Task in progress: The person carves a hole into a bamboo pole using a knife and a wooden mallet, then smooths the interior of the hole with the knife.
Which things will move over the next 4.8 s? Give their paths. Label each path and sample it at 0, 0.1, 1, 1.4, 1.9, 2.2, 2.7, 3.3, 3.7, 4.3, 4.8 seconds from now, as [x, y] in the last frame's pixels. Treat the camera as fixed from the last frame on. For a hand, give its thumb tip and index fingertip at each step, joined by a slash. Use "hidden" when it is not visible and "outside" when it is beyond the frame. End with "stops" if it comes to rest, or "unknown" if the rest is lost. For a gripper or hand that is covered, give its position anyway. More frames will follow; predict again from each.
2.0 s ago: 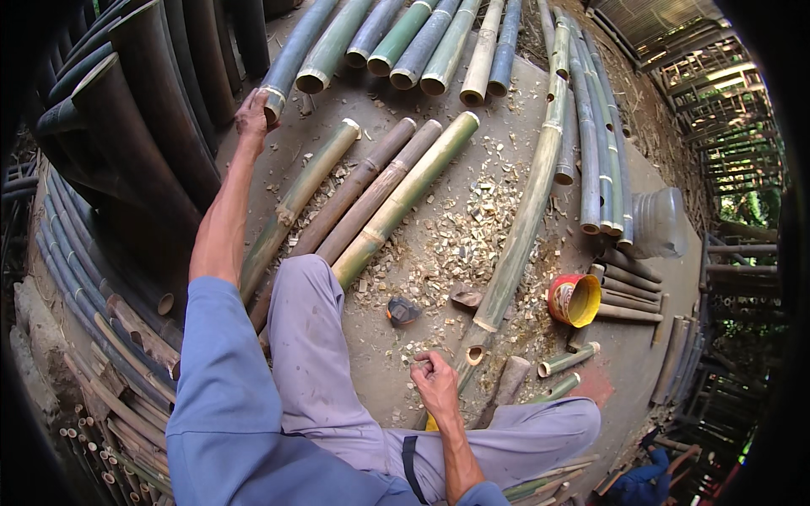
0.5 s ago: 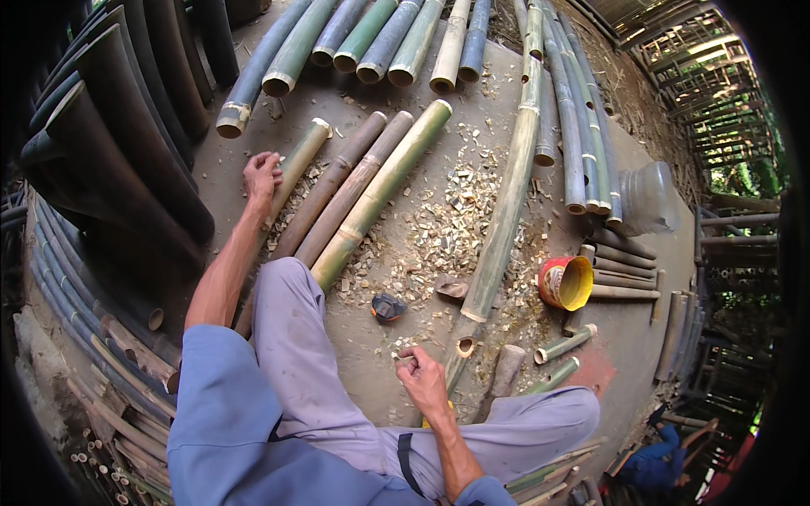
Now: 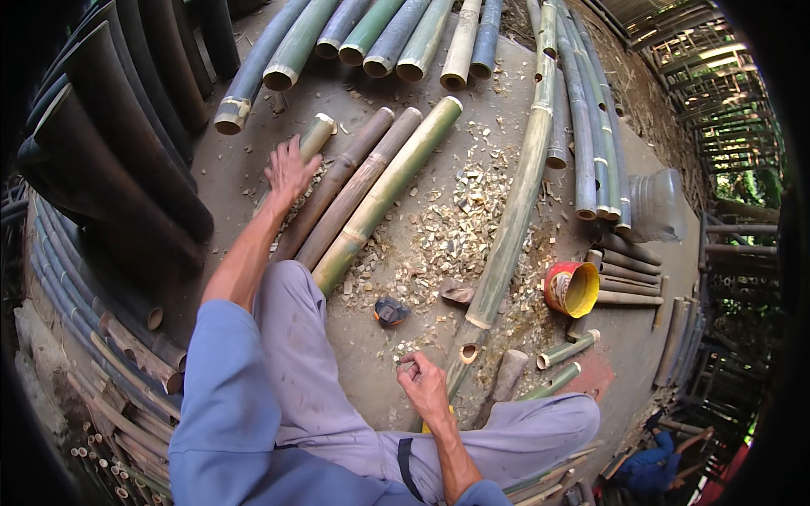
curved carving knife with dark wrapped handle: hidden hidden hidden hidden hidden hidden hidden [571, 441] [571, 441] [571, 441] [581, 425]
left hand: [312, 160]/[293, 135] [310, 171]/[293, 142] [306, 169]/[290, 141] [306, 168]/[291, 140] [305, 168]/[290, 141] [307, 168]/[290, 142] [426, 346]/[422, 327] [436, 378]/[425, 357] [443, 374]/[431, 357] [436, 370]/[423, 356] [435, 376]/[428, 363]
right hand: [399, 371]/[405, 363] [398, 371]/[402, 363] [397, 370]/[402, 359] [398, 370]/[402, 362] [398, 370]/[401, 361] [397, 373]/[402, 362] [517, 434]/[526, 423] [451, 450]/[453, 446] [437, 463]/[440, 460] [419, 464]/[420, 463] [528, 414]/[537, 411]

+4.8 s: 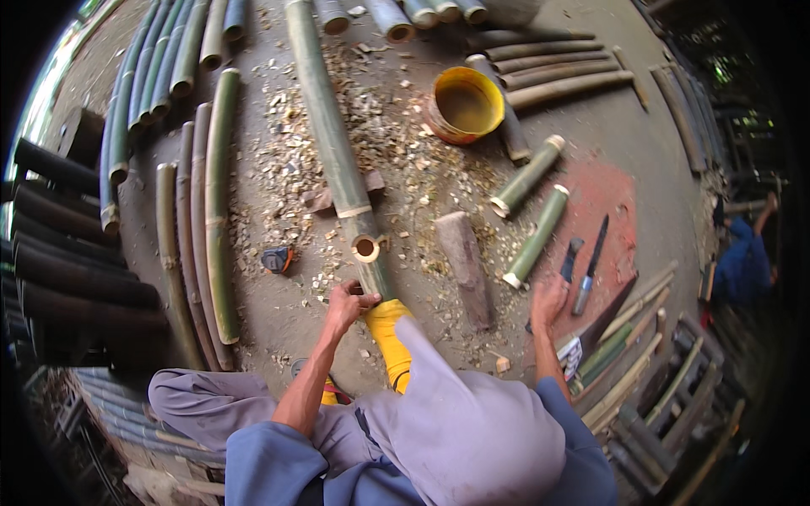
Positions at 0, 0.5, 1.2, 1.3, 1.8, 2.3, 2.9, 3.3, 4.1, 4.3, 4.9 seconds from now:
curved carving knife with dark wrapped handle: [568, 264] [533, 199] [473, 114] [467, 116] [396, 199] [261, 174] [302, 166] [259, 136] [244, 146] [244, 135] [221, 153]
left hand: [379, 296]/[373, 287] [370, 247]/[355, 254] [384, 264]/[369, 250] [383, 265]/[371, 254] [417, 282]/[411, 255] [399, 253]/[420, 247] [404, 265]/[410, 282] [369, 241]/[382, 226] [396, 248]/[412, 248] [372, 236]/[389, 229] [431, 290]/[434, 271]
right hand: [544, 282]/[554, 273] [564, 272]/[579, 269] [507, 129]/[510, 114] [502, 130]/[502, 116] [475, 229]/[473, 198] [443, 257]/[405, 250] [416, 293]/[405, 257] [393, 230]/[386, 223] [422, 260]/[407, 244] [393, 242]/[388, 233] [406, 280]/[400, 268]

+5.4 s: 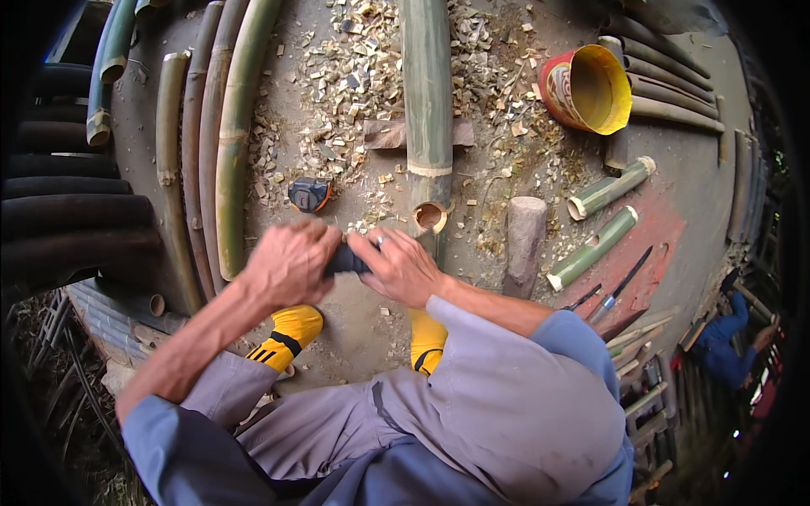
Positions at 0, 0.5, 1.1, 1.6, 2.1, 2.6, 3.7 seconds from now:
curved carving knife with dark wrapped handle: [351, 257] [376, 291] [345, 246] [404, 307] [372, 202] [364, 193] [375, 202]
left hand: [329, 270]/[325, 242] [370, 306]/[360, 289] [319, 243]/[324, 231] [408, 326]/[397, 303] [327, 194]/[331, 187] [327, 168]/[326, 170] [339, 199]/[340, 190]
right hand: [367, 273]/[354, 238] [396, 291]/[373, 274] [360, 263]/[349, 229] [416, 303]/[416, 303] [377, 218]/[379, 190] [362, 208]/[373, 182] [384, 225]/[376, 200]

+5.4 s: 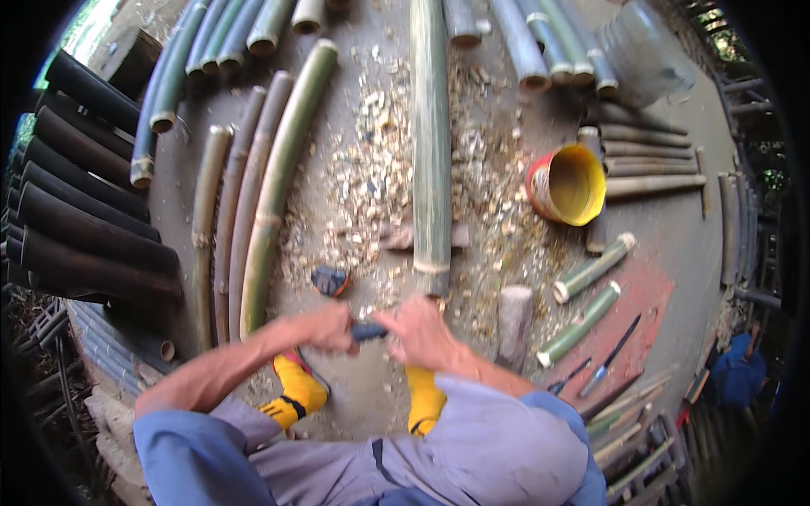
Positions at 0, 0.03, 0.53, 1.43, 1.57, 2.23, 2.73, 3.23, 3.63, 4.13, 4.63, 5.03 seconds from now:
curved carving knife with dark wrapped handle: [370, 331] [362, 338] [458, 363] [474, 314] [478, 321] [469, 328] [448, 358] [460, 259] [470, 312] [471, 311] [391, 346] [379, 285]
left hand: [351, 349]/[341, 344] [353, 354]/[343, 347] [460, 337]/[452, 338] [461, 303]/[482, 297] [466, 311]/[484, 311] [461, 318]/[477, 318] [449, 332]/[446, 344] [432, 293]/[442, 283] [456, 302]/[470, 306] [481, 360]/[476, 335] [388, 372]/[378, 357] [350, 282]/[357, 269]
right hand: [396, 345]/[386, 319] [399, 345]/[394, 316] [453, 372]/[461, 337] [499, 307]/[474, 300] [505, 326]/[472, 310] [494, 337]/[465, 313] [443, 367]/[446, 335] [460, 287]/[454, 278] [484, 319]/[479, 305] [466, 344]/[474, 312] [384, 360]/[372, 352] [376, 301]/[376, 280]

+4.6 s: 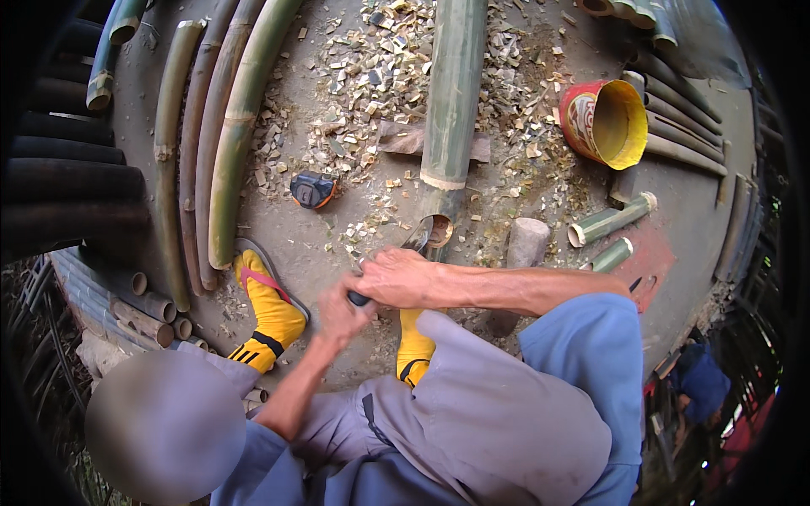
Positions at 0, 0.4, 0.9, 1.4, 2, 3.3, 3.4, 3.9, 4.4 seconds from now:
curved carving knife with dark wrapped handle: [382, 272] [377, 201] [336, 233] [348, 291] [397, 326] [352, 209] [381, 196] [365, 307] [337, 257]
left hand: [377, 302]/[367, 283] [340, 194]/[351, 178] [328, 243]/[325, 226] [340, 295]/[333, 276] [400, 333]/[387, 326] [327, 214]/[333, 199] [347, 182]/[354, 174] [370, 324]/[362, 302] [331, 274]/[330, 252]
right hand: [374, 289]/[360, 279] [372, 221]/[374, 193] [358, 246]/[342, 221] [367, 284]/[346, 263] [396, 319]/[382, 312] [372, 232]/[363, 190] [386, 215]/[394, 171] [380, 298]/[370, 289] [366, 256]/[349, 240]

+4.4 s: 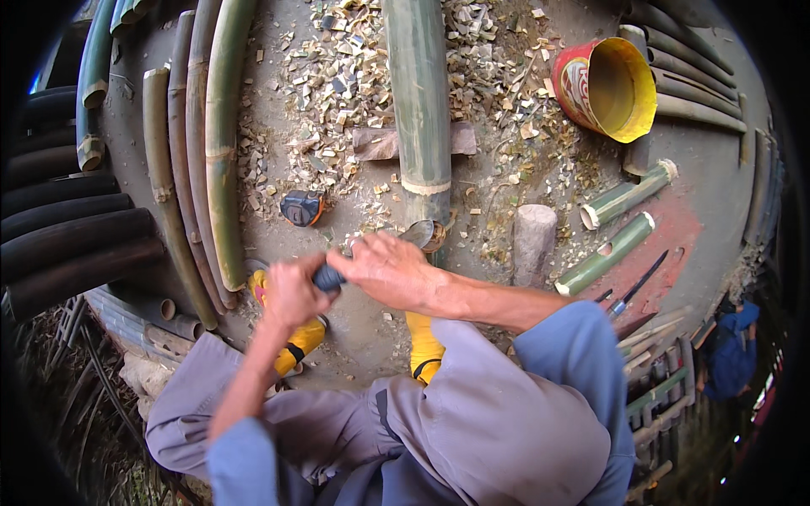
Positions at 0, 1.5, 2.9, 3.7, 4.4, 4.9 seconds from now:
curved carving knife with dark wrapped handle: [337, 272] [483, 247] [419, 294] [506, 229] [621, 277] [622, 303]
short green bamboo tube with a side hole: [606, 253] [606, 253] [606, 253] [606, 253] [606, 253] [569, 268]
left hand: [334, 287]/[330, 266] [476, 231]/[495, 223] [435, 260]/[439, 278] [448, 246]/[471, 250] [439, 249]/[441, 242] [468, 264]/[471, 232]
right hand: [363, 268]/[344, 255] [527, 233]/[479, 224] [426, 308]/[432, 276] [473, 225]/[474, 215] [594, 264]/[624, 271] [534, 322]/[525, 298]

